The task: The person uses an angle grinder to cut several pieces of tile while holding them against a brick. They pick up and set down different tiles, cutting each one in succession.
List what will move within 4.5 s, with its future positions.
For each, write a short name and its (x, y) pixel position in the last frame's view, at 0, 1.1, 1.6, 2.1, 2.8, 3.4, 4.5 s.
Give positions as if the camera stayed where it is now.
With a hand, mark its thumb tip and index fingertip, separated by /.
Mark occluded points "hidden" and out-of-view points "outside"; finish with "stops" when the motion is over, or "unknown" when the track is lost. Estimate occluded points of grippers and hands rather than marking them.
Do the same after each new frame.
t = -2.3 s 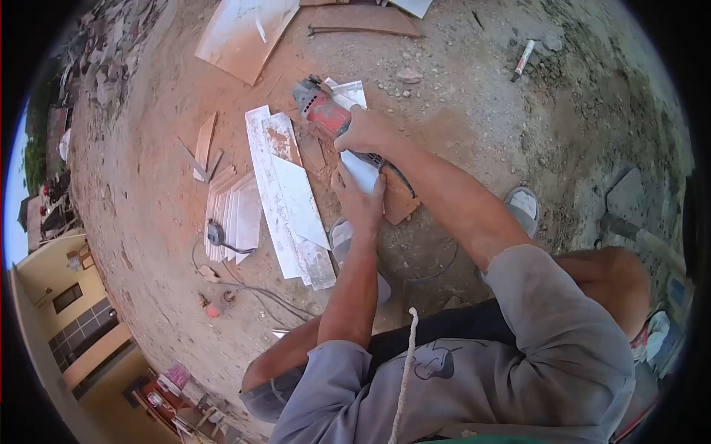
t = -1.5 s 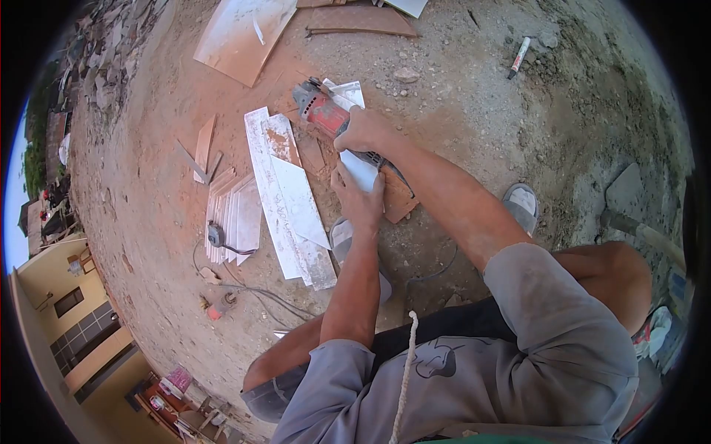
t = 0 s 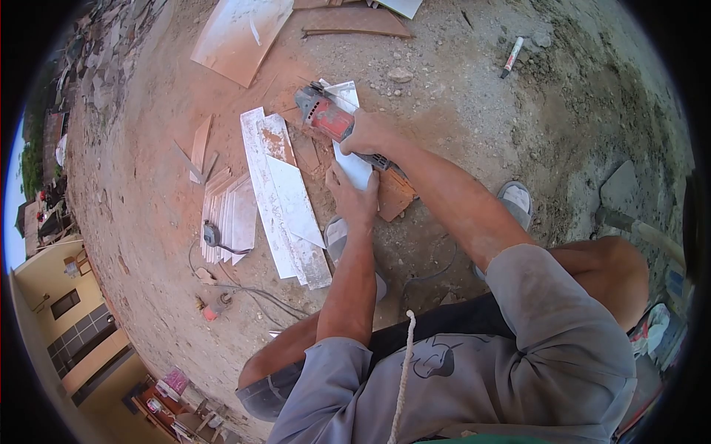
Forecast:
red angle grinder: (332, 121) (340, 124) (343, 126) (345, 128) (349, 129) (353, 132) (358, 134)
right hand: (349, 152)/(363, 123) (357, 155)/(369, 129) (358, 157)/(370, 124) (362, 160)/(374, 128) (366, 162)/(378, 131) (370, 164)/(382, 134) (376, 167)/(388, 135)

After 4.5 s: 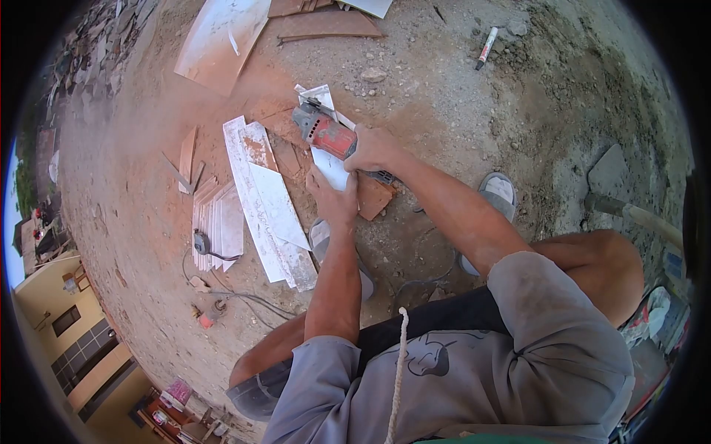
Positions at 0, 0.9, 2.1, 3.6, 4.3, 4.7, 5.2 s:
red angle grinder: (333, 137) (333, 136) (337, 140) (434, 81) (426, 86) (408, 80) (401, 86)
white tile with angled end: (329, 162) (329, 160) hidden (334, 172) (329, 150) stops
right hand: (351, 167)/(363, 135) (353, 165)/(361, 135) (356, 171)/(363, 138) (436, 120)/(439, 95) (427, 124)/(434, 107) (407, 114)/(413, 99) (403, 122)/(411, 106)

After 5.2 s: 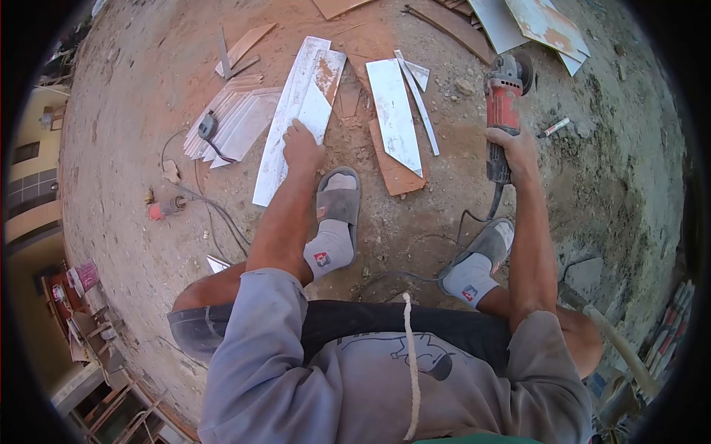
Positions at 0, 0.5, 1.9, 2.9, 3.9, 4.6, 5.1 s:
second white tile with angled end: (311, 120) (368, 114) (399, 112) (396, 116) stops
left hand: (320, 148)/(293, 121) (389, 123)/(351, 115) (418, 132)/(375, 104) (412, 134)/(375, 103) (411, 136)/(376, 101) (410, 134)/(376, 100) (413, 129)/(374, 101)
right hand: (489, 133)/(497, 127) (489, 133)/(497, 127) (492, 139)/(500, 133) (493, 140)/(499, 136) (479, 141)/(485, 135) stops

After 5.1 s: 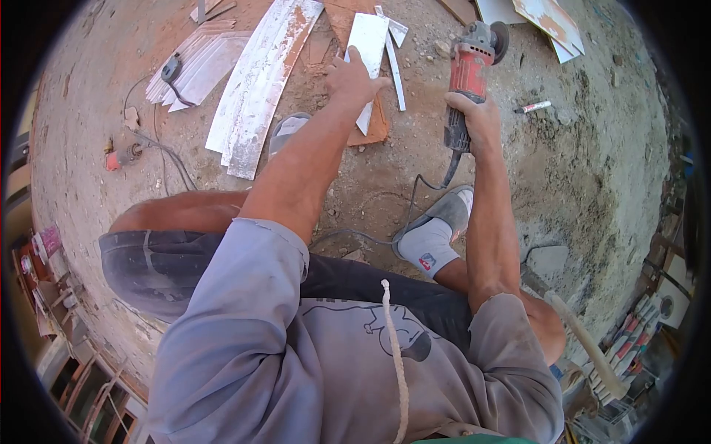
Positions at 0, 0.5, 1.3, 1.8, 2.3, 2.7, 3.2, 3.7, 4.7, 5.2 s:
red angle grinder: (469, 75) (468, 72) (462, 69) (461, 69) (458, 70) (461, 72) (458, 71) (455, 72) (449, 69) (402, 47)
left hand: (381, 80)/(344, 48) (331, 120)/(333, 116) (345, 93)/(327, 87) (384, 89)/(342, 50) (384, 81)/(343, 45) (382, 81)/(343, 45) (380, 79)/(343, 45) (382, 81)/(342, 46) (380, 79)/(340, 51) (378, 79)/(343, 53)
right hand: (451, 95)/(458, 92) (451, 88)/(457, 89) (442, 92)/(452, 85) (440, 93)/(456, 89) (440, 93)/(454, 89) (442, 94)/(456, 89) (440, 94)/(450, 92) (435, 94)/(452, 85) (434, 92)/(449, 81) (400, 77)/(416, 62)

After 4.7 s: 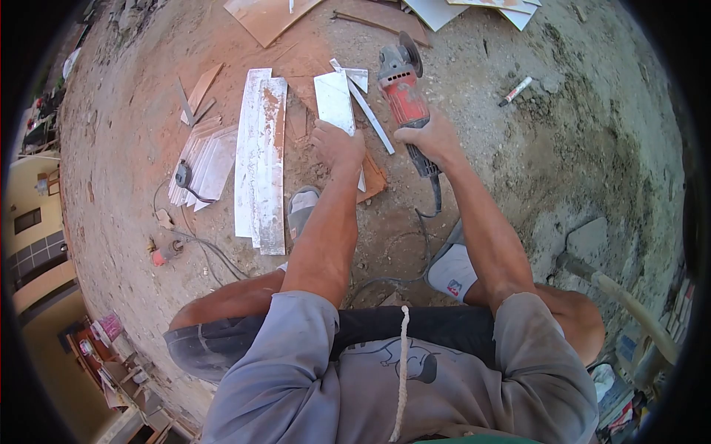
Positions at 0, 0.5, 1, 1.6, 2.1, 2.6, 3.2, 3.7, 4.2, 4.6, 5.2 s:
red angle grinder: (407, 103) (359, 99) (372, 93) (370, 103) (358, 118) (354, 123) (355, 124) (356, 127) (346, 120) (335, 110) (327, 103)
second white tile with angled end: (338, 121) (337, 118) (337, 117) (339, 132) (338, 139) (336, 142) (338, 142) stops
left hand: (358, 133)/(313, 122) (356, 134)/(316, 122) (361, 131)/(313, 122) (324, 126)/(325, 130) (327, 129)/(329, 132) (324, 132)/(327, 127) (324, 130)/(327, 132) stops
right hand: (399, 135)/(415, 113) (366, 131)/(379, 106) (376, 123)/(389, 101) (379, 135)/(390, 110) (373, 147)/(383, 124) (369, 152)/(378, 130) (369, 152)/(379, 131) (370, 154)/(379, 131) (360, 147)/(371, 124) (353, 137)/(363, 117) (345, 129)/(355, 108)

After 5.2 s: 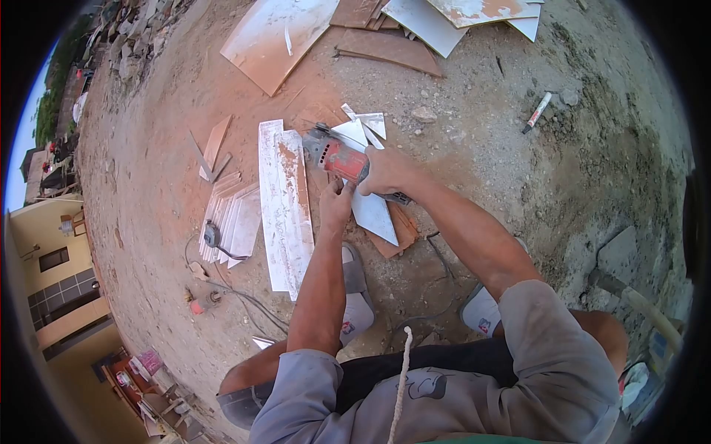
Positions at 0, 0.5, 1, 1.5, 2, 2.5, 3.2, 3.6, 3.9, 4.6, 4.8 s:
red angle grinder: (345, 162) (344, 163) (351, 167) (360, 172) (365, 156) (378, 162) (373, 157) (402, 127) (367, 157) (341, 160) (339, 158)
left hand: (351, 181)/(348, 185) (350, 184)/(349, 185) (350, 183)/(348, 185) (349, 183)/(349, 183) (358, 187)/(327, 180) (388, 196)/(344, 178) (388, 195)/(344, 184) (385, 198)/(339, 186) (387, 196)/(343, 185) (383, 195)/(354, 182) (383, 193)/(353, 184)
right hand: (369, 191)/(376, 161) (370, 192)/(375, 163) (375, 195)/(380, 166) (383, 200)/(389, 172) (385, 193)/(391, 157) (395, 201)/(402, 159) (389, 195)/(397, 159) (408, 167)/(417, 131) (386, 190)/(393, 157) (361, 190)/(367, 167) (360, 190)/(367, 165)

